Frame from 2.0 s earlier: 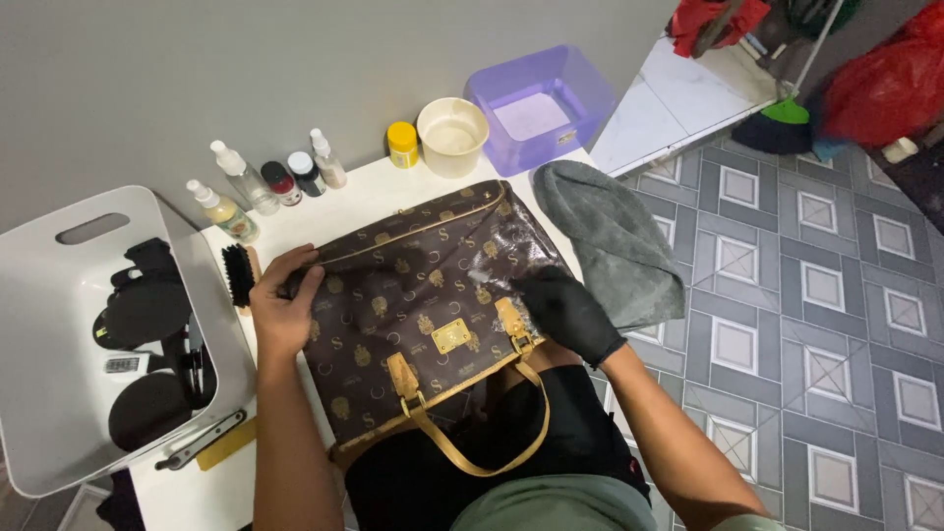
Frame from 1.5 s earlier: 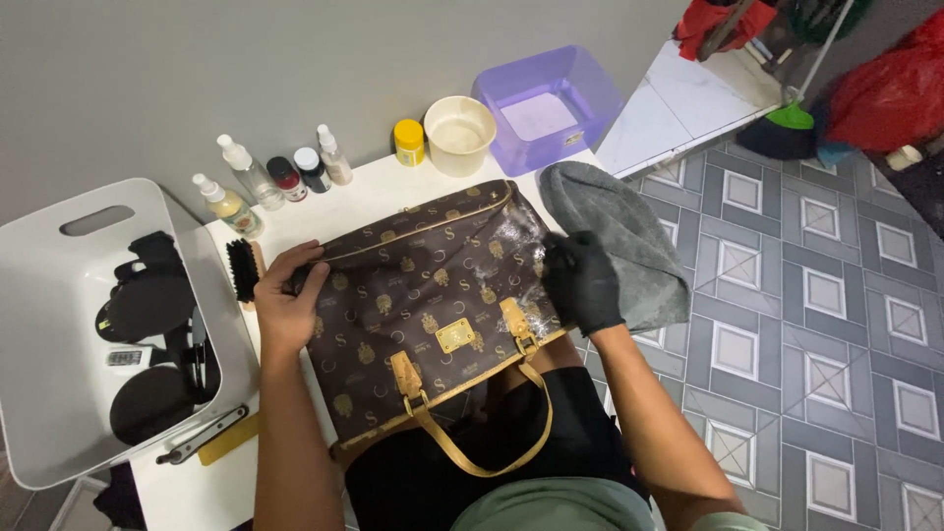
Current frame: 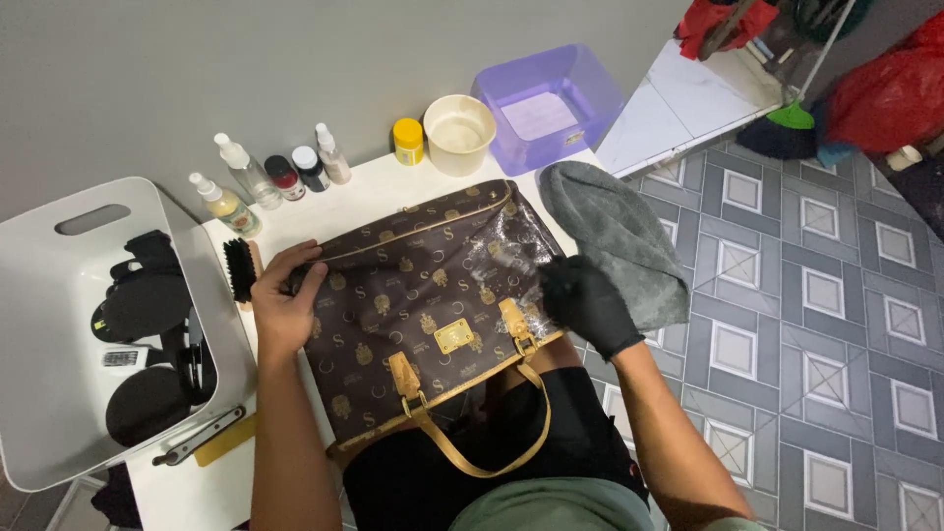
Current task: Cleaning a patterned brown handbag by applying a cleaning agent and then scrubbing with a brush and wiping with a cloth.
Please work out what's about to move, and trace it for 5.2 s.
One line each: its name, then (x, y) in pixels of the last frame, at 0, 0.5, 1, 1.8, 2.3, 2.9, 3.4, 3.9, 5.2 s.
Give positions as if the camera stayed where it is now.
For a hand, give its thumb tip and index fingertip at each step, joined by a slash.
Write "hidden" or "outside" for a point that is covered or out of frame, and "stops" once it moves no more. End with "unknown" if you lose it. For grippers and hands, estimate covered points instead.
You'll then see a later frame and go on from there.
small clear toothbrush: (537, 267) (530, 288) (554, 274) (528, 301) (567, 266) (559, 280) (542, 247) (529, 241) (537, 241)
left hand: (323, 263)/(319, 250) (321, 263)/(319, 249) (321, 265)/(318, 250) (321, 263)/(319, 249) (321, 265)/(318, 250) (320, 265)/(317, 250) (321, 262)/(318, 248) (323, 262)/(319, 248) (464, 225)/(450, 198)
right hand: (540, 288)/(539, 273) (553, 307)/(541, 302) (565, 299)/(563, 292) (559, 326)/(545, 311) (578, 286)/(574, 268) (579, 330)/(579, 294) (552, 273)/(549, 264) (535, 271)/(533, 250) (548, 265)/(539, 248)

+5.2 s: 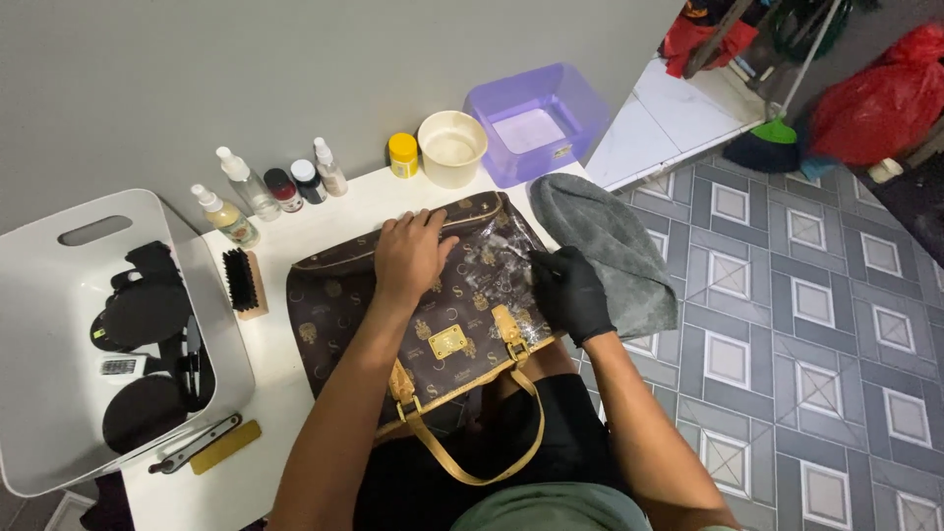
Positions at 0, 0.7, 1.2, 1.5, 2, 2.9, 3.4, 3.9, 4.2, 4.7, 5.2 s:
small clear toothbrush: (528, 252) (525, 218) (502, 167) (460, 141) (498, 172) (487, 221) (520, 220) (489, 269) (492, 248) (503, 208) (509, 220)
left hand: (456, 238)/(442, 213) (443, 228)/(439, 221) (439, 220)/(438, 223) (438, 221)/(439, 227) (431, 218)/(434, 229) (429, 214)/(420, 248) (427, 217)/(421, 250) (426, 213)/(415, 250) stops
right hand: (539, 275)/(530, 259) (543, 227)/(531, 218) (524, 181)/(519, 171) (480, 145)/(480, 142) (516, 176)/(513, 168) (509, 220)/(510, 211) (528, 231)/(529, 219) (509, 275)/(507, 265) (510, 251)/(510, 246) (527, 213)/(527, 205) (527, 231)/(529, 223)

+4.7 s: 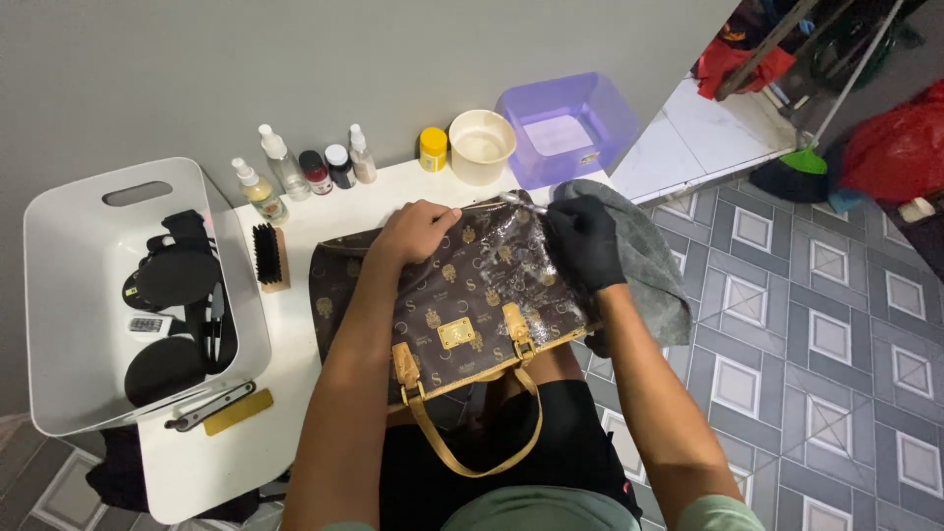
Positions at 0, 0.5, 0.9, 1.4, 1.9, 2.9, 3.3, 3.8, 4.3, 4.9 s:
small clear toothbrush: (529, 207) (534, 219) (521, 246) (512, 232) (505, 234) (545, 256) (529, 254) (532, 245) (529, 250) (552, 217)
right hand: (552, 213)/(553, 206) (551, 231)/(553, 223) (534, 251)/(537, 246) (529, 240)/(530, 237) (512, 248)/(511, 242) (553, 255)/(552, 256) (538, 262)/(541, 257) (544, 251)/(543, 250) (536, 256)/(537, 255) (568, 231)/(569, 229)

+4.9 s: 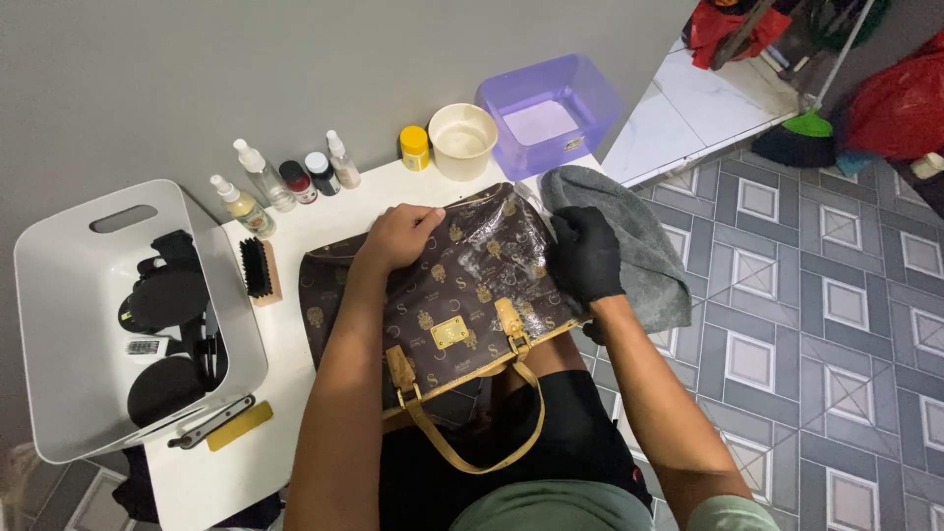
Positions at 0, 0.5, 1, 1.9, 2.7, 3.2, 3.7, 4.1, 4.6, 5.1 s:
small clear toothbrush: (540, 208) (565, 241) (534, 211) (530, 261) (524, 198) (562, 288) (495, 300) (488, 304) (569, 310) (553, 328)
left hand: (438, 213)/(440, 232) (437, 213)/(441, 228) (437, 213)/(440, 220) (439, 212)/(442, 232) (436, 211)/(436, 241) (435, 219)/(438, 238) (437, 220)/(441, 229) (436, 219)/(443, 216) (351, 268)/(344, 251) (343, 274)/(337, 256)
right hand: (556, 220)/(558, 218) (584, 254)/(583, 252) (534, 225)/(531, 228) (541, 272)/(541, 264) (536, 216)/(538, 207) (578, 304)/(569, 289) (518, 323)/(512, 313) (512, 337)/(503, 310) (585, 335)/(582, 319) (574, 366)/(567, 346)

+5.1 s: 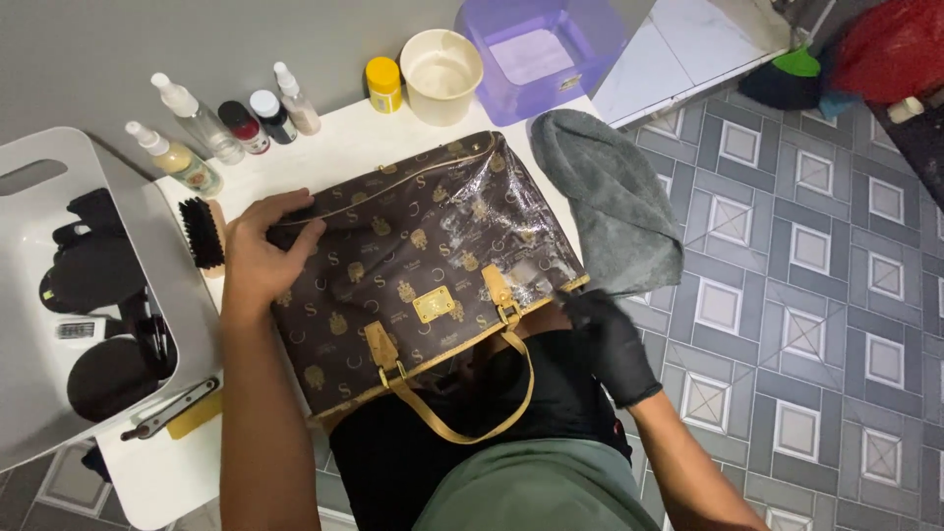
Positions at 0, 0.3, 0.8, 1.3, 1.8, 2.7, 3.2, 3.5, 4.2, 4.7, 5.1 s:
small clear toothbrush: (546, 285) (548, 300) (533, 314) (535, 290) (533, 295) (558, 301) (574, 295) (569, 296) (569, 295) (547, 296) (556, 301)
left hand: (317, 224)/(309, 203) (321, 231)/(308, 202) (323, 232)/(309, 201) (321, 230)/(307, 201) (322, 230)/(307, 201) (318, 229)/(303, 201) (319, 230)/(305, 201) (318, 230)/(303, 200) (533, 417)/(517, 379) (528, 376)/(537, 365) (436, 248)/(453, 239)
right hand: (567, 324)/(559, 304) (574, 333)/(563, 311) (551, 342)/(539, 327) (553, 313)/(541, 294) (556, 332)/(547, 319) (575, 328)/(567, 318) (589, 333)/(581, 316) (582, 332)/(576, 315) (583, 331)/(576, 306) (572, 343)/(561, 305) (569, 336)/(567, 309)

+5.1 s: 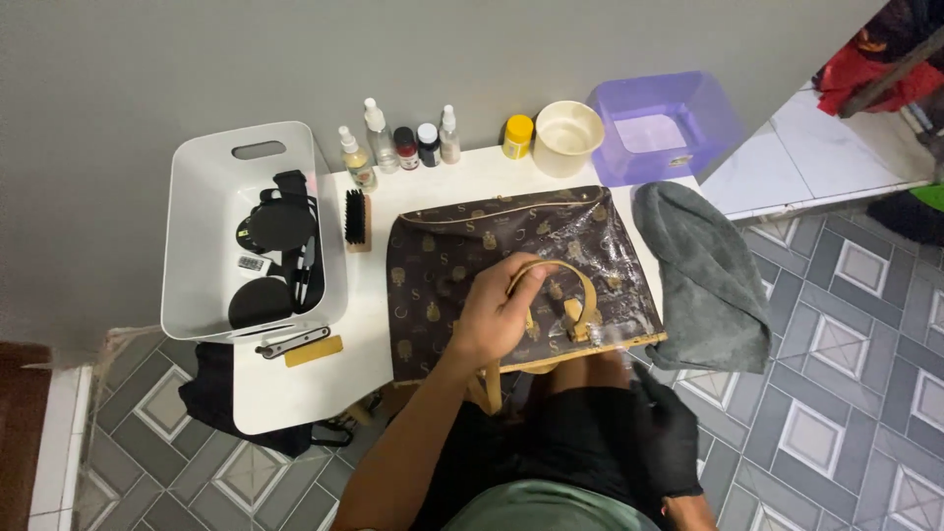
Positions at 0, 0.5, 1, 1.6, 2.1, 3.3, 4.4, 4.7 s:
brown patterned handbag: (516, 283) (512, 284) (502, 287) (501, 287) (496, 291) (501, 293) (509, 293) (509, 294)
small clear toothbrush: (627, 358) (600, 358) (616, 359) (607, 342) (588, 344) (611, 326) (587, 266) (588, 261)
left hand: (541, 272)/(554, 271) (492, 228)/(514, 231) (470, 225)/(495, 231) (465, 225)/(489, 231) (464, 225)/(487, 233) (619, 464)/(628, 440) (502, 247)/(478, 211) (487, 239)/(483, 214)
right hand: (635, 394)/(636, 370) (617, 393)/(613, 373) (644, 389)/(638, 370) (637, 357)/(623, 348) (608, 352)/(596, 349) (626, 345)/(613, 340) (593, 291)/(598, 275) (583, 278)/(601, 270)

